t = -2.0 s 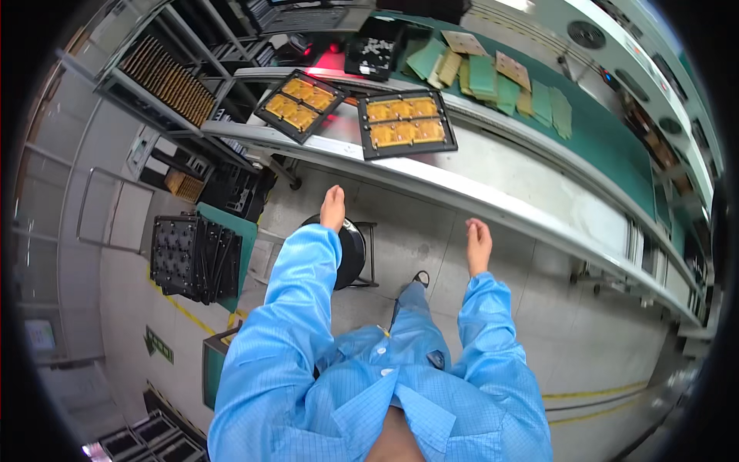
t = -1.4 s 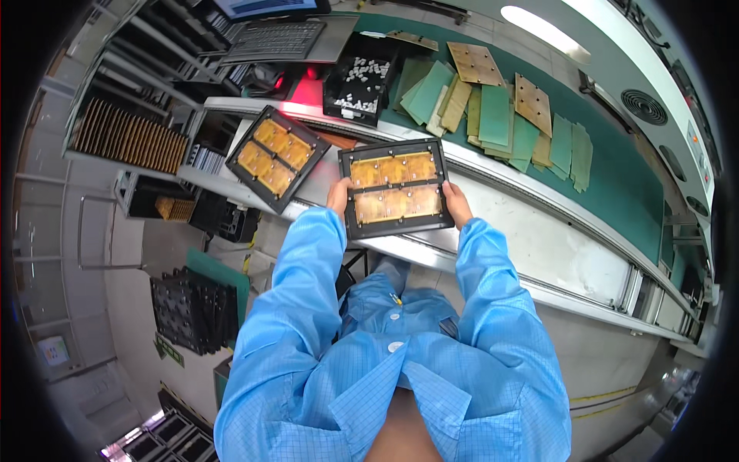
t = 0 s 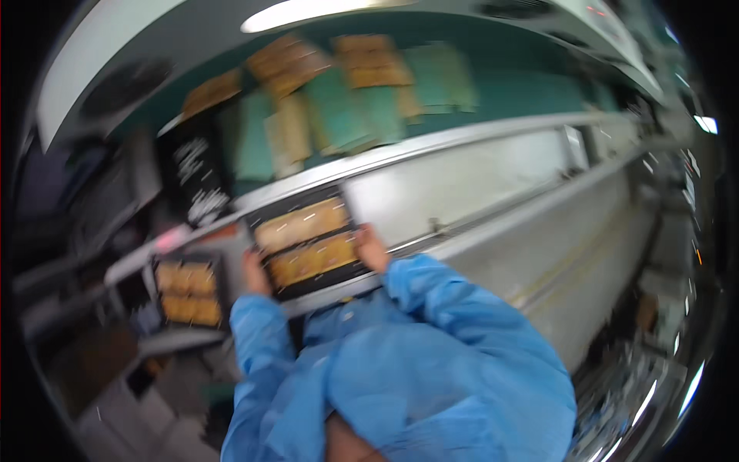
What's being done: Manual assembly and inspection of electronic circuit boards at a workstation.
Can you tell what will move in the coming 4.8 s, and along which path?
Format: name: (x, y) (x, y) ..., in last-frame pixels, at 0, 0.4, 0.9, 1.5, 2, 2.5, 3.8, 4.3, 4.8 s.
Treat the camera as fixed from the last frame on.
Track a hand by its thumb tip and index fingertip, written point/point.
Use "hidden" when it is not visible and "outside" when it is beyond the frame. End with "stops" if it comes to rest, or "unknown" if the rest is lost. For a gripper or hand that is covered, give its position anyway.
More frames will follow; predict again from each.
black carrier tray with orange circuit boards: (307, 243) (313, 246) (311, 244) (308, 246) (308, 246) (308, 246) (308, 246) (308, 246) (333, 232)
black carrier tray with orange circuit boards: (189, 293) (189, 293) (189, 293) (187, 292) (207, 282) (204, 292) (197, 290) stops
left hand: (258, 253)/(258, 246) (272, 257)/(268, 249) (265, 255)/(262, 251) (196, 268)/(200, 259) (168, 273)/(170, 276) (180, 300)/(184, 299) (93, 439)/(97, 442) unknown
right hand: (354, 234)/(358, 226) (367, 230)/(366, 227) (361, 230)/(359, 228) (234, 292)/(237, 289) (264, 287)/(268, 276) (238, 287)/(244, 265) (244, 118)/(251, 117) (230, 133)/(235, 129) (361, 199)/(383, 189)

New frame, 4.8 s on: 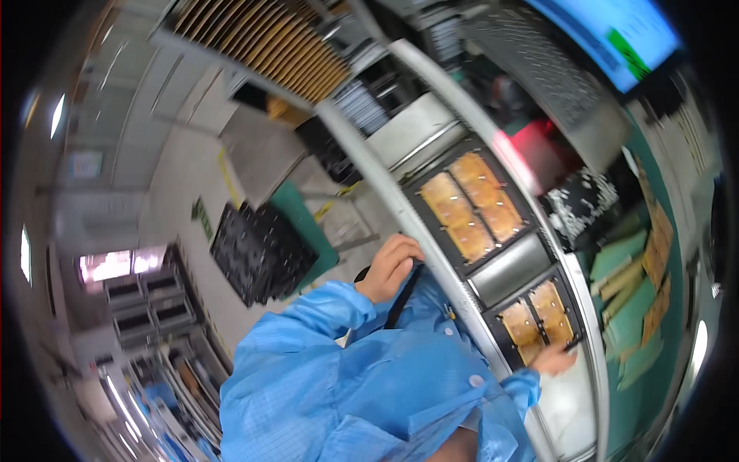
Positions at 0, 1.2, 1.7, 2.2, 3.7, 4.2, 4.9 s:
black carrier tray with orange circuit boards: (536, 320) (532, 329) (535, 306) (527, 292) stops
left hand: (413, 263)/(423, 254) (486, 245)/(489, 237) (434, 222)/(431, 217) (420, 267)/(420, 261) (446, 332)/(451, 329) (487, 361)/(494, 361) (475, 338)/(476, 335)
right hand: (570, 341)/(574, 351) (552, 376)/(550, 368) (548, 362)/(553, 353) (565, 361)/(571, 352) (455, 327)/(452, 328) (497, 364)/(497, 359) (467, 335)/(482, 337)

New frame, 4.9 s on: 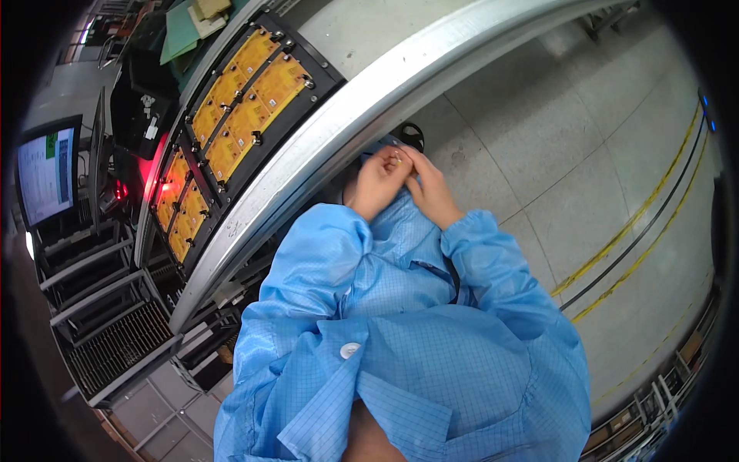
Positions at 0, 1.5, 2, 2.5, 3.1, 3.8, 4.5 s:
left hand: (410, 160)/(408, 158) (317, 219)/(319, 206) (317, 298)/(314, 277) (319, 309)/(317, 286) (307, 308)/(304, 284) outside outside
right hand: (408, 176)/(403, 147) (354, 158)/(356, 155) (372, 155)/(371, 141) (430, 119)/(422, 100) (408, 266)/(403, 220) (327, 56)/(348, 52) (270, 34)/(313, 34)

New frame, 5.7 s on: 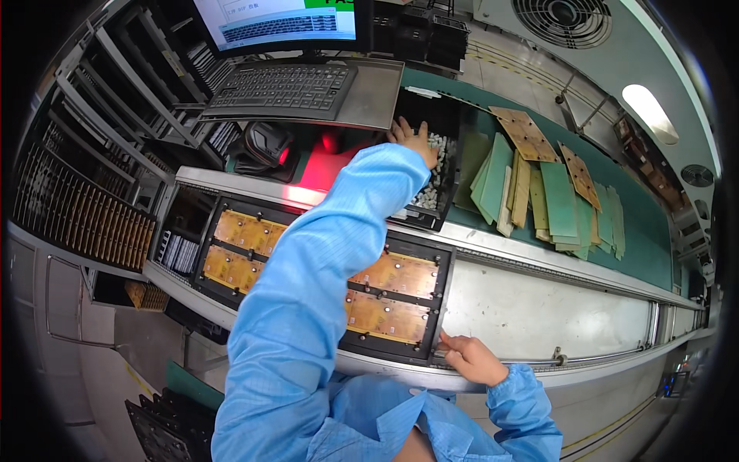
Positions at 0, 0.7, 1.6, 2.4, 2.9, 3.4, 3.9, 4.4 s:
small white connector: hidden hidden hidden hidden (464, 253) (467, 266) (431, 262) (433, 262)
small white connector: hidden hidden hidden hidden hidden (339, 237) (325, 265) (328, 254)
left hand: (440, 153)/(425, 127) (424, 168)/(430, 167) (394, 177)/(391, 179) (422, 165)/(428, 167) (424, 159)/(428, 164) (337, 232)/(348, 235) (321, 261)/(330, 261) (326, 254)/(337, 255)
right hand: (448, 354)/(443, 338) (471, 286)/(464, 272) (387, 176)/(389, 173) (442, 128)/(429, 132) (466, 254)/(461, 254) (475, 267)/(466, 260) (441, 264)/(443, 259) (442, 264)/(443, 259)

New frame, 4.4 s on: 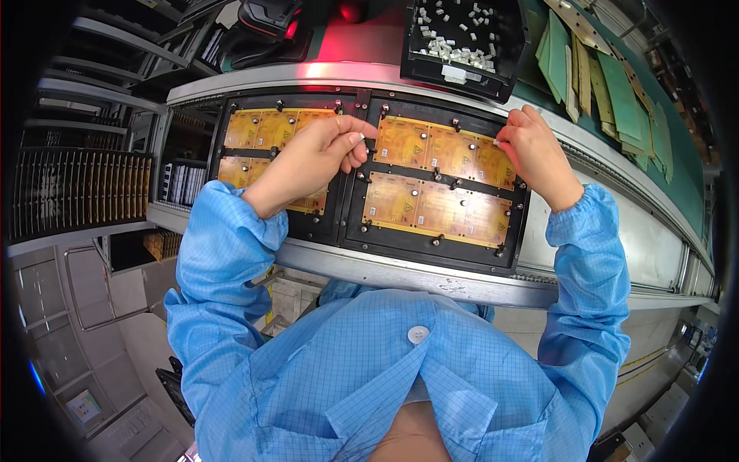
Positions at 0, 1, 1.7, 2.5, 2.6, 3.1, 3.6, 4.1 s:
small white connector: (363, 136) (405, 120) stops
small white connector: hidden hidden hidden (499, 187) (502, 189) (490, 195) stops
small white connector: hidden hidden hidden hidden hidden (417, 126) (384, 158) (392, 173)
left hand: (360, 137)/(374, 137) (400, 119)/(400, 115) (408, 118)/(411, 104) (436, 23)/(435, 20) (447, 22)/(446, 21) (412, 124)/(413, 122) (384, 160)/(389, 156) (390, 170)/(395, 163)
right hand: (505, 144)/(507, 139) (541, 136)/(533, 125) (538, 166)/(528, 153) (504, 191)/(501, 185) (504, 193)/(502, 186) (502, 199)/(496, 191) (496, 198)/(492, 191) (512, 189)/(509, 179)

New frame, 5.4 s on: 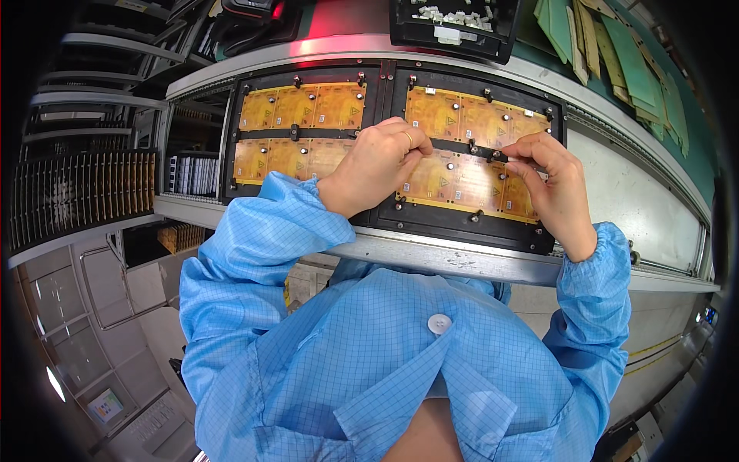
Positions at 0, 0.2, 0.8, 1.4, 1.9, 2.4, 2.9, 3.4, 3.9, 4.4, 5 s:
small white connector: (505, 158) (500, 159) (477, 157) (479, 163) (485, 162) (485, 162) (485, 162) (485, 162) (485, 162) (485, 162) hidden
small white connector: hidden hidden hidden hidden hidden hidden (490, 61) (493, 105) (493, 104) (498, 107) hidden
left hand: (420, 153)/(427, 149) (421, 154)/(427, 149) (413, 163)/(424, 149) (462, 67)/(460, 54) (466, 23)/(457, 18) (457, 13)/(455, 9) (483, 63)/(486, 53) (485, 100)/(490, 95) (485, 105)/(489, 100) (489, 108)/(493, 104) (518, 108)/(514, 99)
right hand: (517, 165)/(512, 152) (515, 165)/(508, 150) (493, 162)/(489, 155) (490, 171)/(485, 167) (529, 172)/(526, 157) (547, 152)/(543, 141) (558, 116)/(556, 96) (587, 142)/(584, 129) (584, 143)/(577, 135) (577, 144)/(571, 137) (557, 24)/(550, 4)

